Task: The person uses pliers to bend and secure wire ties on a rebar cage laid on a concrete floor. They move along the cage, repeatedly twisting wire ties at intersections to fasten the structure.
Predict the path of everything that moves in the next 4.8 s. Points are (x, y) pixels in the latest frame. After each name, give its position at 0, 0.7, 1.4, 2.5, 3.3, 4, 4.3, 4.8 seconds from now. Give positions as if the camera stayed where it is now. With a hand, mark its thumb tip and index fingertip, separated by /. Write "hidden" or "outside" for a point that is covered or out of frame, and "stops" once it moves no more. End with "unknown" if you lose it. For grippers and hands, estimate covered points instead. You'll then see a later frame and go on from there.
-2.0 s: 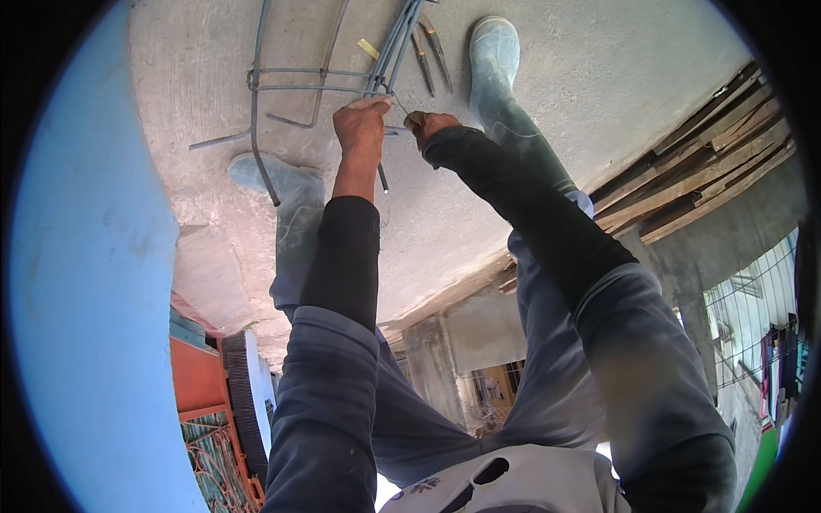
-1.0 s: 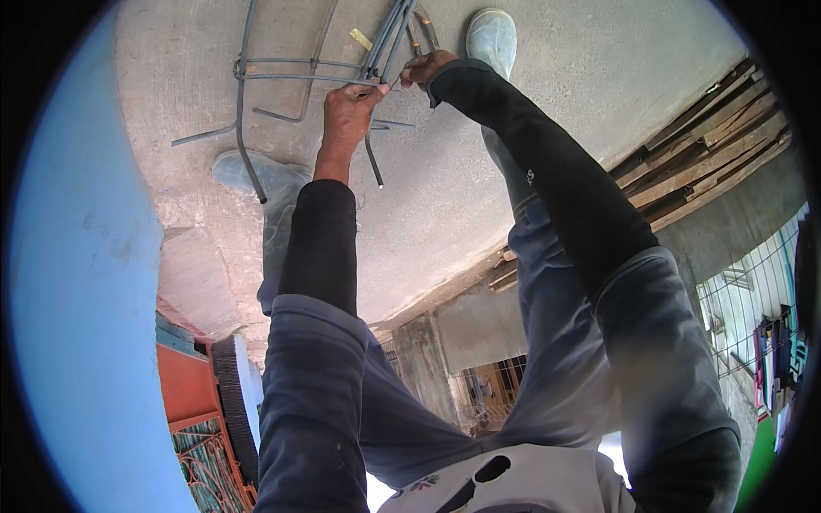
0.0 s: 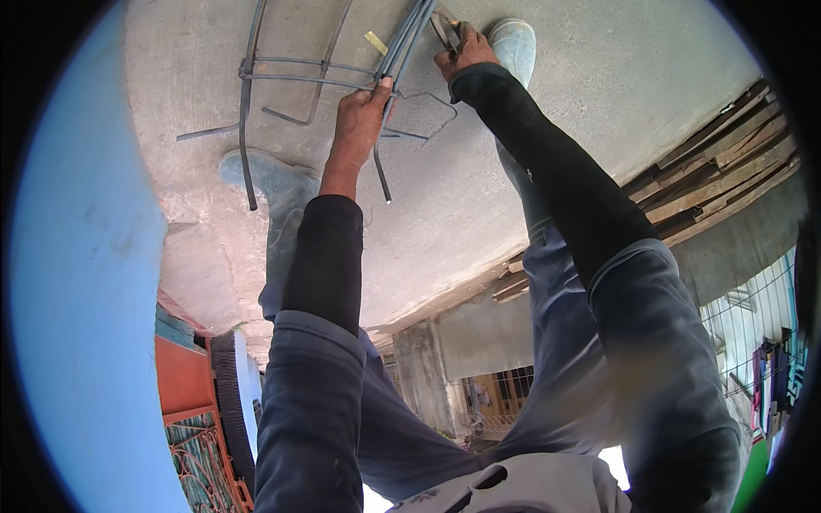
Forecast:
steel pincer pliers: (445, 31) (456, 100) (449, 113) (445, 138) (447, 122) (439, 134) (433, 153) (449, 115)
thin tie wire: (444, 104) (453, 114) (442, 131) (451, 93) (445, 93) (423, 113) (412, 155) (431, 141)
left hand: (392, 85)/(391, 102) (386, 79)/(394, 110) (388, 81)/(391, 92) (319, 74)/(357, 84) (314, 67)/(345, 85) (310, 69)/(343, 86) (314, 65)/(346, 84) (319, 67)/(347, 84)
right hand: (438, 53)/(466, 26) (493, 112)/(443, 79) (479, 116)/(452, 89) (442, 178)/(451, 167) (466, 147)/(462, 122) (437, 144)/(446, 157) (446, 136)/(438, 179) (484, 126)/(487, 104)

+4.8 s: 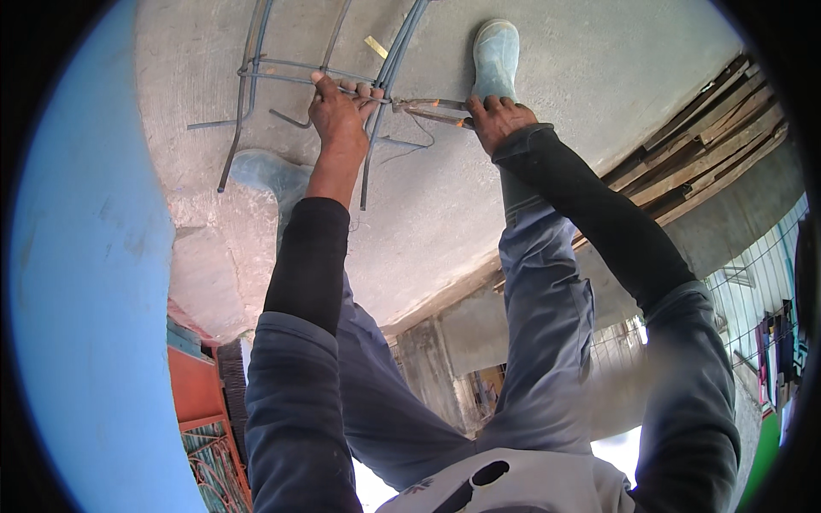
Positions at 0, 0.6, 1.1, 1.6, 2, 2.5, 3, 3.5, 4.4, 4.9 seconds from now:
steel pincer pliers: (443, 112) (434, 139) (441, 106) (439, 143) (441, 127) (438, 128) (436, 130) (477, 54) (514, 18) (501, 18)
rebar cage: (331, 44) (334, 42) (333, 42) (334, 42) (333, 46) (330, 49) (330, 48) (342, 30) (366, 24) (352, 30)
thin tie wire: (426, 137) (407, 132) (399, 115) (424, 129) (429, 112) (402, 140) (436, 95) (414, 78) stops
left hand: (321, 74)/(348, 89) (320, 74)/(351, 87) (319, 76)/(353, 88) (320, 71)/(351, 87) (322, 73)/(354, 87) (319, 77)/(352, 87) (321, 74)/(356, 86) (330, 73)/(361, 84) (371, 109)/(366, 114) (327, 120)/(337, 130)
right hand: (473, 121)/(475, 100) (433, 154)/(440, 171) (480, 120)/(462, 81) (465, 141)/(430, 167) (449, 158)/(464, 146) (458, 139)/(454, 160) (447, 162)/(454, 156) (499, 115)/(473, 100) (519, 54)/(522, 62) (494, 67)/(503, 63)

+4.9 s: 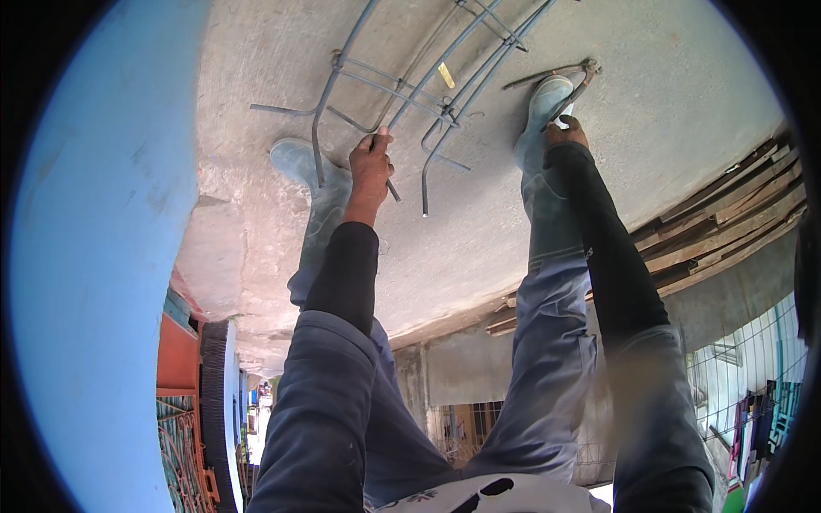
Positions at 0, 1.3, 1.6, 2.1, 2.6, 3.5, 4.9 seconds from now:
rebar cage: (434, 51) outside outside outside outside outside (448, 42)
left hand: (388, 130)/(393, 142) (379, 142)/(391, 139) (388, 144)/(402, 135) (387, 140)/(400, 130) (420, 141)/(424, 138) (422, 98)/(420, 97) (428, 94)/(409, 98)
right hand: (550, 122)/(558, 120) (449, 73)/(452, 80) (468, 77)/(470, 67) (457, 58)/(465, 65) (470, 80)/(468, 63) (453, 95)/(441, 80) (484, 116)/(486, 113)

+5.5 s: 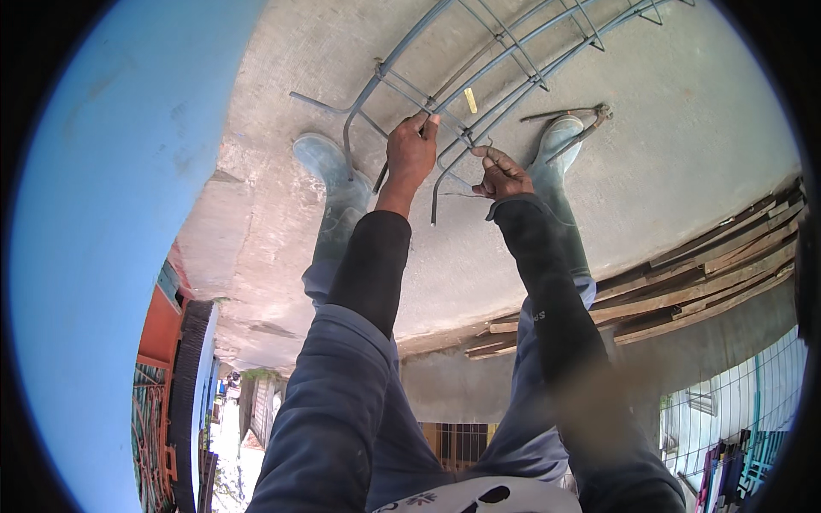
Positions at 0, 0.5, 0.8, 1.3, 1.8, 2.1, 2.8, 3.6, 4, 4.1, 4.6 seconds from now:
rebar cage: (494, 51) (488, 62) (489, 60) (490, 59) (478, 66) (475, 66) (480, 64) (497, 46) (499, 51) stops
thin tie wire: (485, 151) (491, 136) (462, 143) (445, 145) (442, 126) (440, 117) (443, 115) (447, 112) hidden hidden hidden
right hand: (487, 160)/(477, 156) (491, 143)/(483, 143) (464, 142)/(460, 144) (451, 149)/(447, 150) (446, 117)/(452, 114) (449, 115)/(446, 119) (456, 104)/(451, 113) (456, 113)/(452, 113) (449, 104)/(449, 113) (449, 106)/(449, 114) (448, 111)/(451, 120)

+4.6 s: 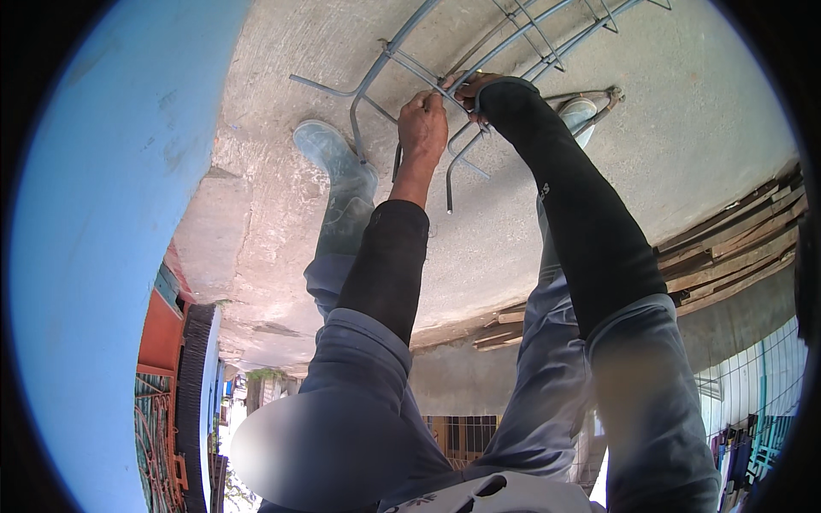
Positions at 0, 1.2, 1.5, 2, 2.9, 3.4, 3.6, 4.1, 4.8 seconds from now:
rebar cage: (512, 33) (512, 31) (507, 36) (500, 40) stops
thin tie wire: hidden (452, 92) hidden hidden hidden (438, 95) (436, 99) (438, 95) (442, 94)
left hand: (434, 95)/(440, 102) (447, 85)/(445, 103) (444, 85)/(440, 103) (450, 96)/(442, 102) (447, 105)/(439, 113) (447, 111)/(440, 111) (446, 113)/(443, 106) (428, 80)/(430, 78) (433, 96)/(431, 91)
right hand: (458, 93)/(461, 102) (462, 96)/(456, 90) (455, 91)/(453, 95) (458, 93)/(452, 92) (450, 90)/(453, 92) (438, 96)/(450, 101) (437, 102)/(451, 100) (435, 100)/(450, 97) (446, 102)/(450, 95)

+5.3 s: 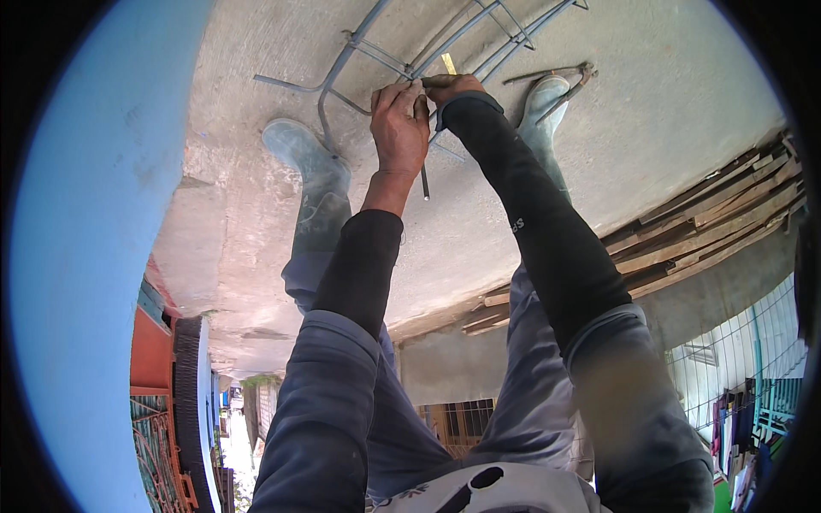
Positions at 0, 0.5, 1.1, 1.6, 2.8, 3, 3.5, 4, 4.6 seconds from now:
steel pincer pliers: (563, 82) (563, 82) (563, 82) (563, 82) (566, 113) (515, 140) (491, 105) (465, 74) (451, 61)
rebar cage: (462, 28) (466, 24) (470, 19) (455, 33) (466, 0) (466, 0) (466, 0) (478, 2) outside
left hand: (419, 99)/(420, 84) (409, 88)/(408, 86) (416, 87)/(412, 86) (402, 94)/(399, 90) (507, 132)/(497, 120) (495, 156)/(512, 158) (412, 123)/(414, 119) (395, 110)/(399, 126) (390, 105)/(401, 125)
right hand: (426, 89)/(421, 83) (436, 102)/(436, 102) (434, 79)/(437, 71) (514, 88)/(519, 91) (608, 160)/(601, 141) (535, 176)/(541, 144) (510, 143)/(511, 107) (514, 80)/(475, 58) (484, 59)/(457, 39)

